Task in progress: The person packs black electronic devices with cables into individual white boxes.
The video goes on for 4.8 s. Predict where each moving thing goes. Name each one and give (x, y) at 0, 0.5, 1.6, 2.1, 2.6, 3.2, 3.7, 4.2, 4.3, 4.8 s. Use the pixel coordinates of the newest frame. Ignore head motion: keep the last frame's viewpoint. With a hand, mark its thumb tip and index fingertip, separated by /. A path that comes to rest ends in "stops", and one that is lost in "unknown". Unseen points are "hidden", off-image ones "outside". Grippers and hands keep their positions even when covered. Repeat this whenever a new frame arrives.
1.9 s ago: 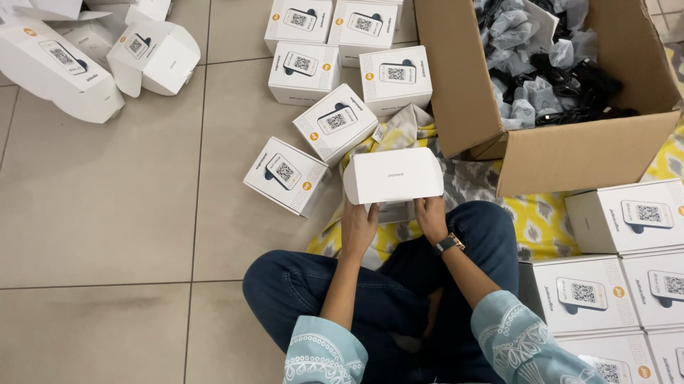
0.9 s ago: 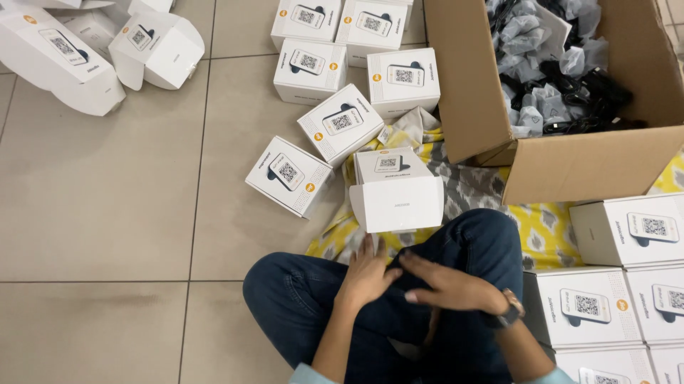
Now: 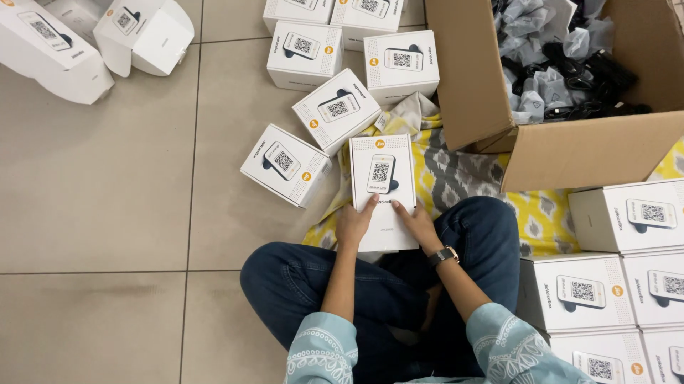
white product box with QR picture: (383, 183) (384, 184) (382, 177) (433, 159) (569, 213) (539, 216) (557, 215) (559, 216) (558, 216) (555, 232)
left hand: (376, 199)/(354, 208) (387, 228)/(367, 204) (378, 200)/(352, 199) (406, 190)/(380, 167) (549, 213)/(518, 173) (506, 204)/(488, 195) (533, 199)/(503, 193) (531, 204)/(501, 194) (533, 204)/(503, 196) (533, 204)/(502, 184)
right hand: (394, 204)/(404, 206) (393, 207)/(407, 203) (390, 223)/(403, 209) (489, 216)/(506, 189) (601, 222)/(633, 214) (575, 230)/(599, 215) (572, 229)/(603, 222) (569, 225)/(607, 220) (566, 226)/(607, 220) (564, 229)/(599, 222)

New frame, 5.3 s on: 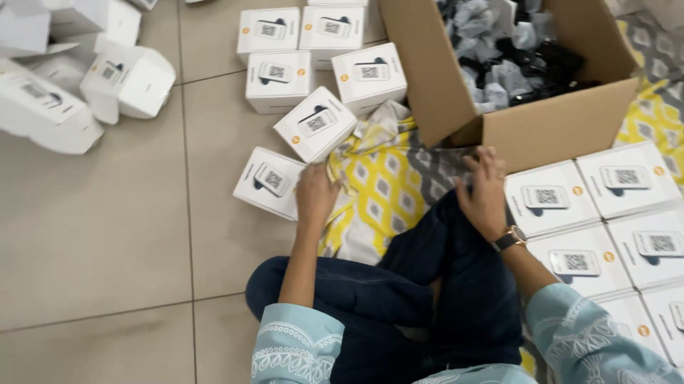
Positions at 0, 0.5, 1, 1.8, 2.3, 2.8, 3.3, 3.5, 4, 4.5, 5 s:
white product box with QR picture: (270, 182) (281, 181) (327, 165) (366, 174) (374, 181) (372, 180) (378, 188) (369, 182) stops
left hand: (340, 182)/(320, 164) (282, 179)/(236, 178) (291, 171)/(288, 169) (359, 198)/(352, 199) (361, 215)/(365, 225) (365, 219)/(391, 232) (380, 225)/(401, 235) (359, 184)/(377, 178) (372, 195)/(359, 157) (370, 196)/(361, 171) (367, 205)/(365, 206)
right hand: (458, 182)/(469, 159) (305, 206)/(316, 189) (371, 175)/(363, 173) (389, 175)/(392, 173) (401, 168)/(402, 160) (440, 237)/(430, 231) (386, 233)/(379, 243) (389, 223)/(376, 229) (372, 228)/(372, 206) (370, 225)/(371, 212) (368, 228)/(373, 224)

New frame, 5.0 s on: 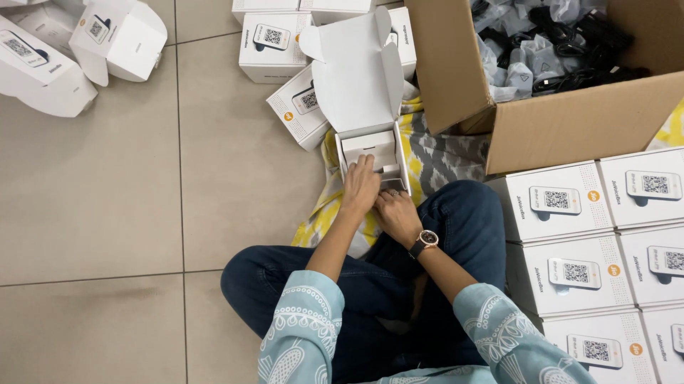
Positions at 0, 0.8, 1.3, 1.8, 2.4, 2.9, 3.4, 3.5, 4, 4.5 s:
coiled black USB cable: hidden hidden hidden hidden hidden hidden outside outside outside (488, 87)
left hand: (373, 183)/(371, 184) (521, 109)/(517, 77) (519, 120)/(484, 100) (520, 121)/(486, 106) (520, 121)/(487, 107) (518, 121)/(484, 107) (518, 120)/(483, 107) (517, 121)/(481, 109) (513, 119)/(478, 108) (511, 122)/(478, 108)
right hand: (372, 209)/(377, 204) (410, 203)/(406, 192) (559, 41)/(562, 30) (570, 49)/(587, 33) (563, 58)/(585, 45) (555, 62)/(581, 52) (564, 19)/outside (570, 8)/outside (537, 18)/(559, 1) (495, 97)/(496, 83)

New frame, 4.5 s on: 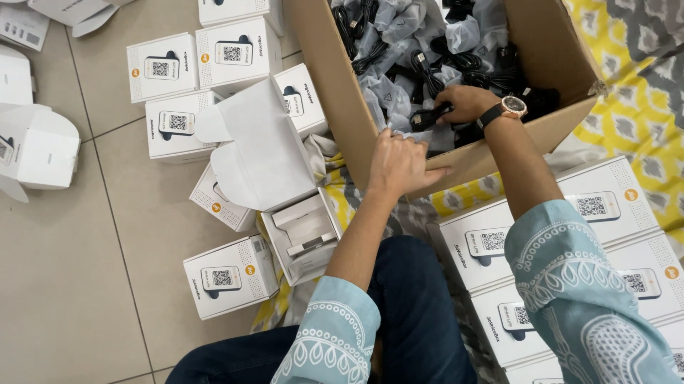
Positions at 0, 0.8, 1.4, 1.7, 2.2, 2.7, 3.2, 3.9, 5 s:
coiled black USB cable: (431, 115) (425, 110) (442, 35) (417, 131) (336, 205) (339, 207) (333, 202) stops
power adapter in translucent wrap: (447, 80) (443, 81) (423, 75) (359, 185) (273, 269) (275, 274) (317, 278) (296, 287) (275, 277)
left hand: (450, 173)/(414, 159) (449, 172)/(415, 158) (449, 169)/(420, 144) (399, 229)/(374, 187) (269, 277)/(275, 266) (275, 285)/(275, 271) (323, 304)/(298, 283) (305, 291)/(272, 281) (293, 280)/(259, 266)
right hand: (440, 124)/(440, 107) (432, 120)/(435, 98) (429, 70)/(453, 46) (375, 187)/(393, 174) (311, 262)/(315, 246) (304, 269)/(311, 244) (324, 255)/(318, 255) (305, 279)/(306, 250) (334, 260)/(332, 230)

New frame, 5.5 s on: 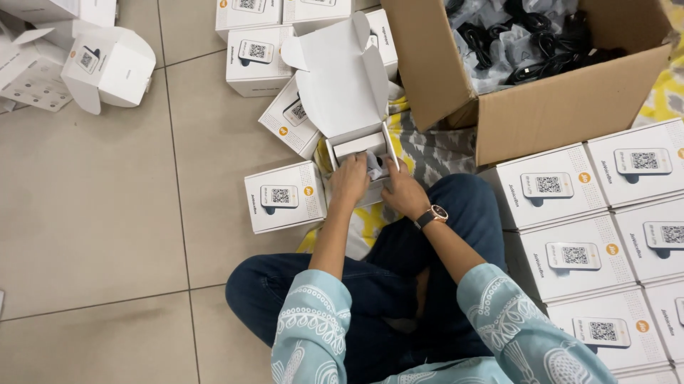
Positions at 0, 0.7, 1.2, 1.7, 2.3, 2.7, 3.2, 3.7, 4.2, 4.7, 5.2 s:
white product box with QR picture: (361, 160) (363, 157) (363, 159) (363, 161) (360, 161) (362, 160) (363, 161) (369, 168) (365, 173) (371, 169) (369, 185)
left hand: (369, 176)/(363, 153) (365, 169)/(354, 150) (364, 179)/(365, 182) (361, 157)/(361, 158) (370, 173)/(370, 150) (364, 173)/(368, 146) (349, 131)/(322, 112) (355, 186)/(343, 167) (357, 196)/(353, 183) (372, 215)/(361, 198) (348, 180)/(340, 175)
right hand: (384, 189)/(387, 155) (385, 192)/(388, 148) (383, 191)/(404, 146) (380, 186)/(400, 148) (385, 189)/(395, 152) (384, 190)/(395, 152) (385, 189)/(396, 153) (392, 174)/(427, 150) (401, 184)/(396, 176) (396, 185)/(393, 173) (418, 156)/(422, 134)

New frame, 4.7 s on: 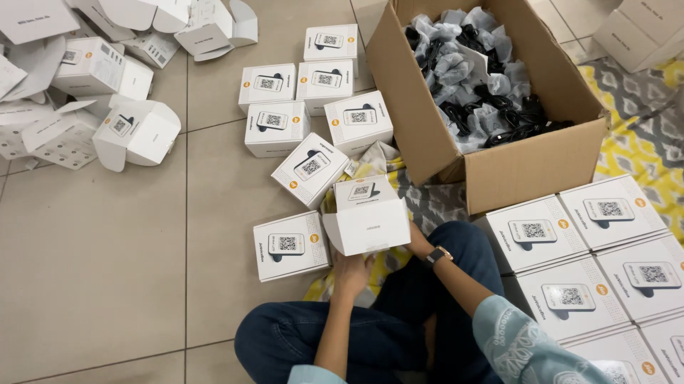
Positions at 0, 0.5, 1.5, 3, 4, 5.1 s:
white product box with QR picture: (369, 212) (372, 217) (365, 213) (359, 207) outside outside
left hand: (369, 257)/(359, 242) (352, 215)/(344, 214) (372, 249)/(358, 237) (357, 234)/(350, 236) outside/(659, 347) outside
right hand: (390, 231)/(386, 221) (410, 198)/(412, 181) (384, 222)/(395, 224) (375, 225)/(390, 224) outside outside

